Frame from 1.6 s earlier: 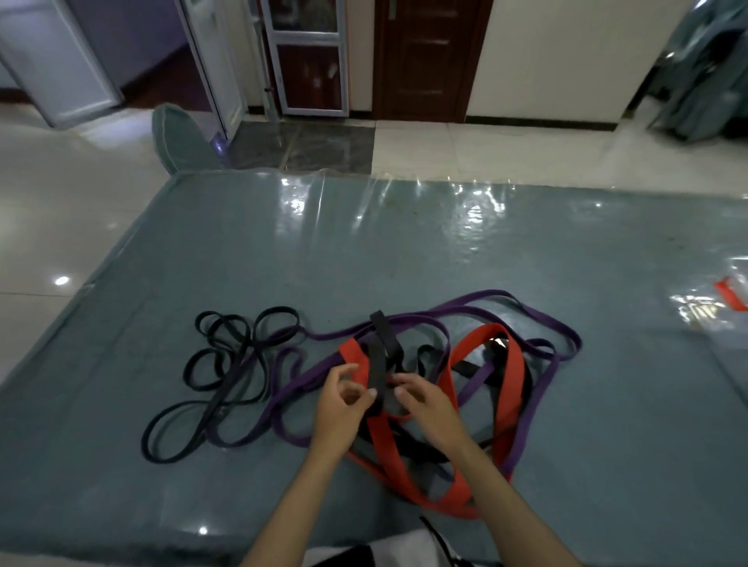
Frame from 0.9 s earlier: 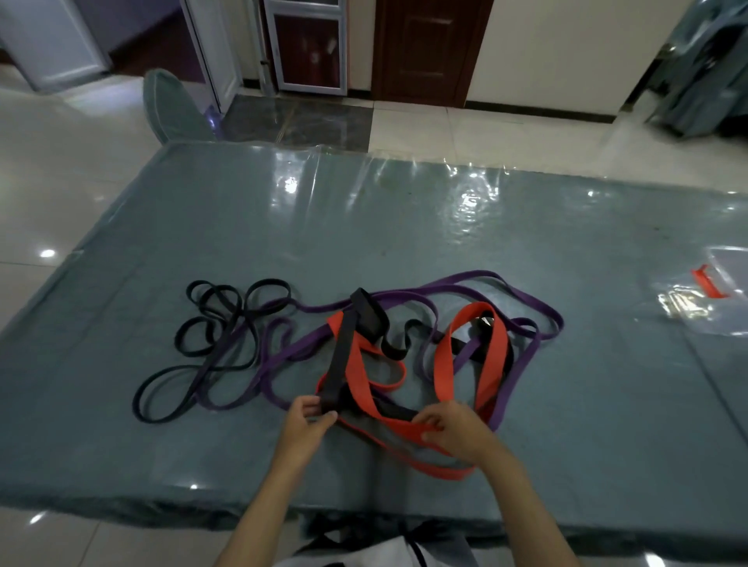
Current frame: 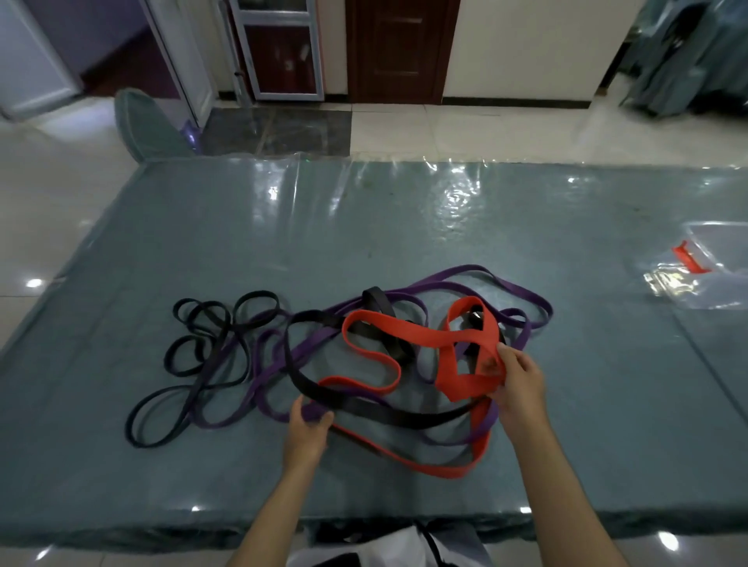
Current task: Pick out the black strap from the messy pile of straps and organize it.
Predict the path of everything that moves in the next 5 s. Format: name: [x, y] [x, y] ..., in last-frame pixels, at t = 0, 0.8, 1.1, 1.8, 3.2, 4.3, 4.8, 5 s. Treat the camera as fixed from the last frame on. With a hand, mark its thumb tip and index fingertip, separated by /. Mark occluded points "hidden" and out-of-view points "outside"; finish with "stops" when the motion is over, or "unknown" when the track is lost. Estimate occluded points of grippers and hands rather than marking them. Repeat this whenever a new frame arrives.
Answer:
orange-red strap: [432, 357] [406, 348] [402, 336] [362, 354] [403, 395] [394, 408] [367, 405] [358, 399]
wide black strap: [368, 407] [355, 397] [347, 386] [347, 341] [399, 331] stops
purple strap: [392, 321] [379, 324] [375, 320] [386, 314] [399, 308] [398, 310] [400, 314] [405, 316]
left hand: [329, 415]/[306, 396] [325, 386]/[317, 385] [304, 365]/[294, 371] [302, 326]/[300, 326] [365, 411]/[379, 383] [405, 442]/[391, 414] [370, 413]/[361, 369] [368, 407]/[360, 356]
right hand: [500, 348]/[494, 351] [435, 326]/[442, 319] [432, 317]/[439, 314] [347, 318]/[331, 327] [448, 374]/[491, 351] [407, 409]/[404, 409] [447, 381]/[442, 384] [449, 368]/[454, 360]

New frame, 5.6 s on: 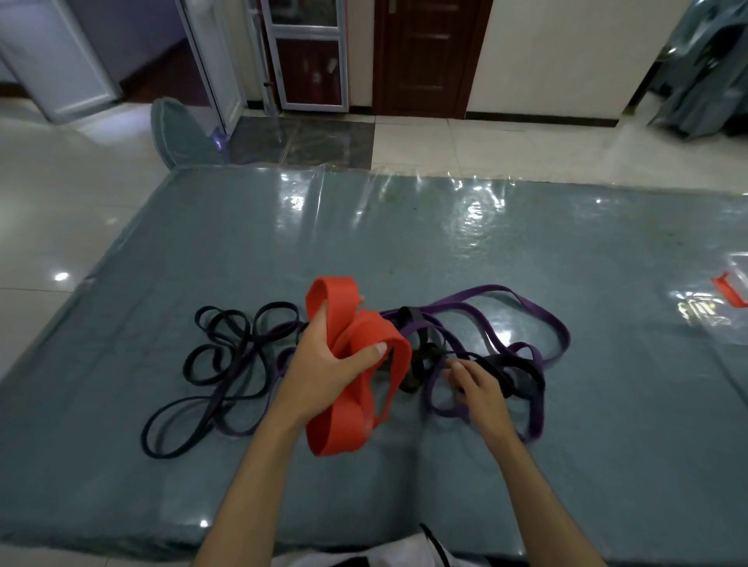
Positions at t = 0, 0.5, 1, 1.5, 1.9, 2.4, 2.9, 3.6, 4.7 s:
orange-red strap: [353, 362] [374, 263] [379, 254] [369, 270] stops
wide black strap: [427, 360] [427, 360] [427, 360] [427, 360] [427, 360] [404, 381] [410, 382] [388, 362] [398, 415]
purple strap: [444, 337] [451, 319] [438, 318] [427, 322] [415, 334] [406, 337] [403, 339] [402, 337] [406, 358]
left hand: [382, 351]/[360, 297] [400, 242]/[374, 208] [388, 244]/[373, 232] [356, 299]/[357, 286] [353, 403]/[356, 380] [404, 448]/[382, 450] [341, 387]/[340, 360] [349, 385]/[343, 360] [323, 372]/[316, 374]
right hand: [456, 366]/[445, 364] [447, 329]/[437, 325] [460, 329]/[452, 326] [454, 345]/[445, 342] [438, 407]/[435, 397] [461, 453]/[452, 448] [448, 396]/[440, 392] [402, 372]/[415, 377] [422, 486]/[422, 493]

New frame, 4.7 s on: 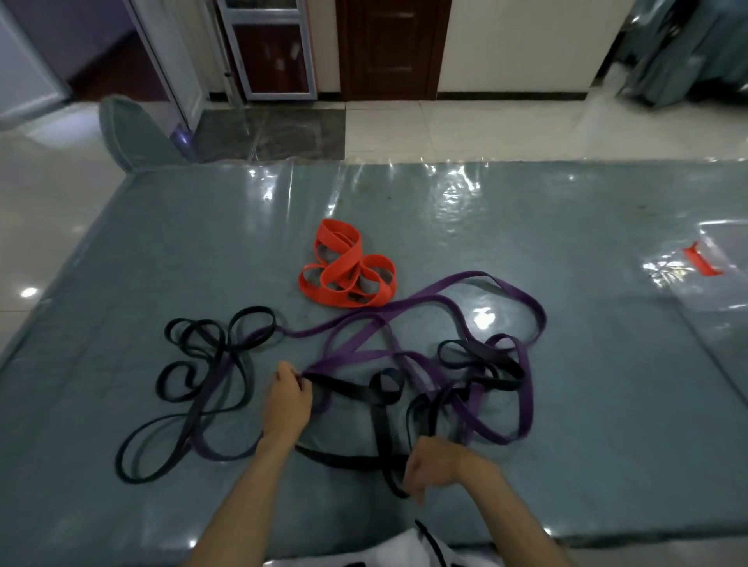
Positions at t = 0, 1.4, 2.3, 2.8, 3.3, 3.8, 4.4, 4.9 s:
wide black strap: [383, 415] [368, 459] [422, 437] [397, 445] [400, 451] [415, 445] [470, 426] [470, 426]
purple strap: [392, 345] [392, 345] [392, 345] [399, 361] [398, 360] [410, 355] [428, 354] [421, 351]
left hand: [304, 378]/[296, 381] [245, 395]/[242, 398] [411, 452]/[419, 418] [408, 490]/[426, 493] [436, 444]/[424, 415] [446, 443]/[422, 396] [432, 393]/[438, 373] [455, 368]/[420, 330]
right hand: [413, 486]/[414, 492] [415, 437]/[405, 426] [471, 482]/[468, 461] [469, 406]/[475, 403] [450, 422]/[474, 423] [463, 398]/[474, 398] [495, 400]/[492, 397] [491, 390]/[482, 387]

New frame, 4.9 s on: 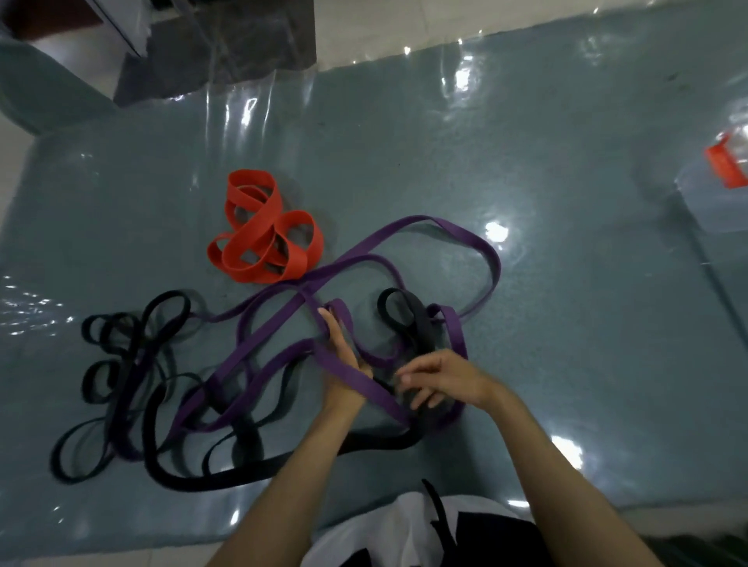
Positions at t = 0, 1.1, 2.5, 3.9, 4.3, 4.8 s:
wide black strap: [351, 440] [351, 440] [370, 389] [301, 411] [307, 418] [274, 439]
purple strap: [333, 333] [324, 344] [320, 315] [315, 329] [309, 334] [302, 339]
left hand: [369, 351]/[326, 312] [342, 417]/[312, 387] [352, 288]/[350, 262] [354, 430]/[357, 409] [226, 461]/[211, 448] [279, 484]/[259, 473]
right hand: [403, 378]/[393, 375] [482, 317]/[488, 309] [458, 343]/[451, 323] [413, 365]/[403, 361] [356, 455]/[360, 424] [364, 463]/[374, 450]

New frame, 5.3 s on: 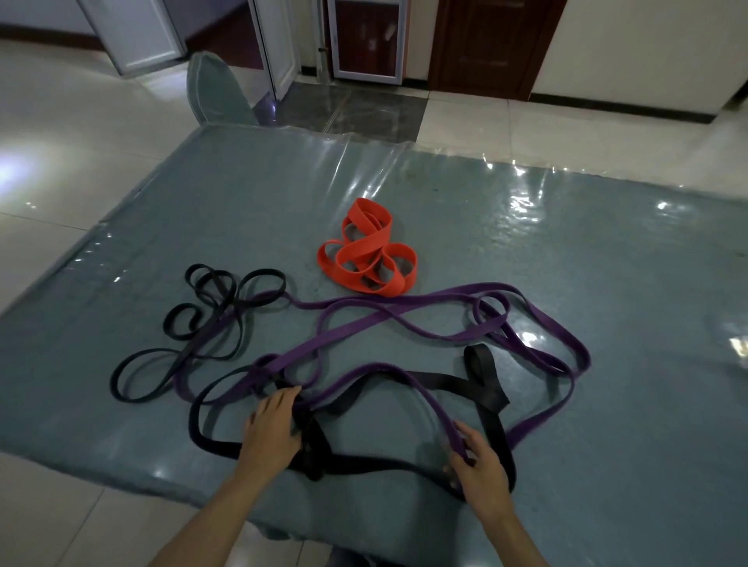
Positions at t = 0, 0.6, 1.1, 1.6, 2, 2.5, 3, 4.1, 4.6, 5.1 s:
wide black strap: [356, 421] [362, 429] [366, 415] [359, 394] [358, 392] [389, 408] [408, 410] [371, 398] [293, 356] [201, 287]
purple strap: [386, 345] [388, 351] [393, 349] [411, 336] stops
left hand: [300, 428]/[296, 386] [282, 410]/[274, 441] [298, 380]/[300, 379] [276, 379]/[276, 360] [225, 399]/[223, 401] [375, 414]/[358, 390] [340, 382]/[327, 350] [323, 421]/[340, 384] [250, 371]/[243, 335] [151, 304]/[138, 280]
right hand: [448, 451]/[452, 425] [442, 425]/[425, 414] [422, 429]/[417, 416] [437, 382]/[429, 372] [490, 399]/[505, 371] [456, 434]/[456, 428] [444, 451]/[448, 433] [396, 426]/[409, 417] [321, 350]/[331, 339] [224, 290]/[239, 254]

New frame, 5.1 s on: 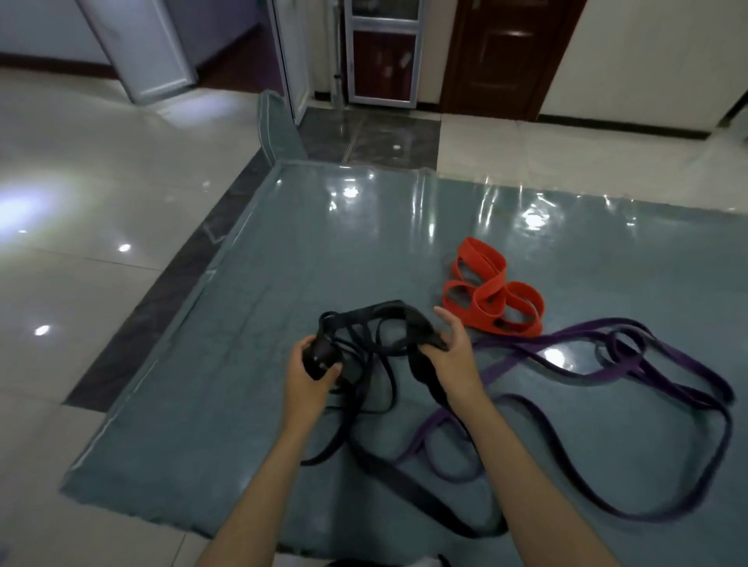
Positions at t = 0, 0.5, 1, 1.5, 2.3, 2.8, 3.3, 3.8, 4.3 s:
wide black strap: [386, 345] [380, 365] [367, 363] [397, 355] outside outside outside outside outside
thin black strap: [356, 386] [356, 386] [357, 379] [373, 376] [715, 507] outside outside outside outside
left hand: [340, 365]/[321, 341] [377, 389]/[348, 341] [362, 389]/[342, 337] [406, 387]/[392, 319] outside outside outside outside outside
right hand: [421, 349]/[431, 313] [383, 373]/[399, 358] [376, 377]/[391, 366] [421, 365]/[414, 342] outside outside outside outside outside

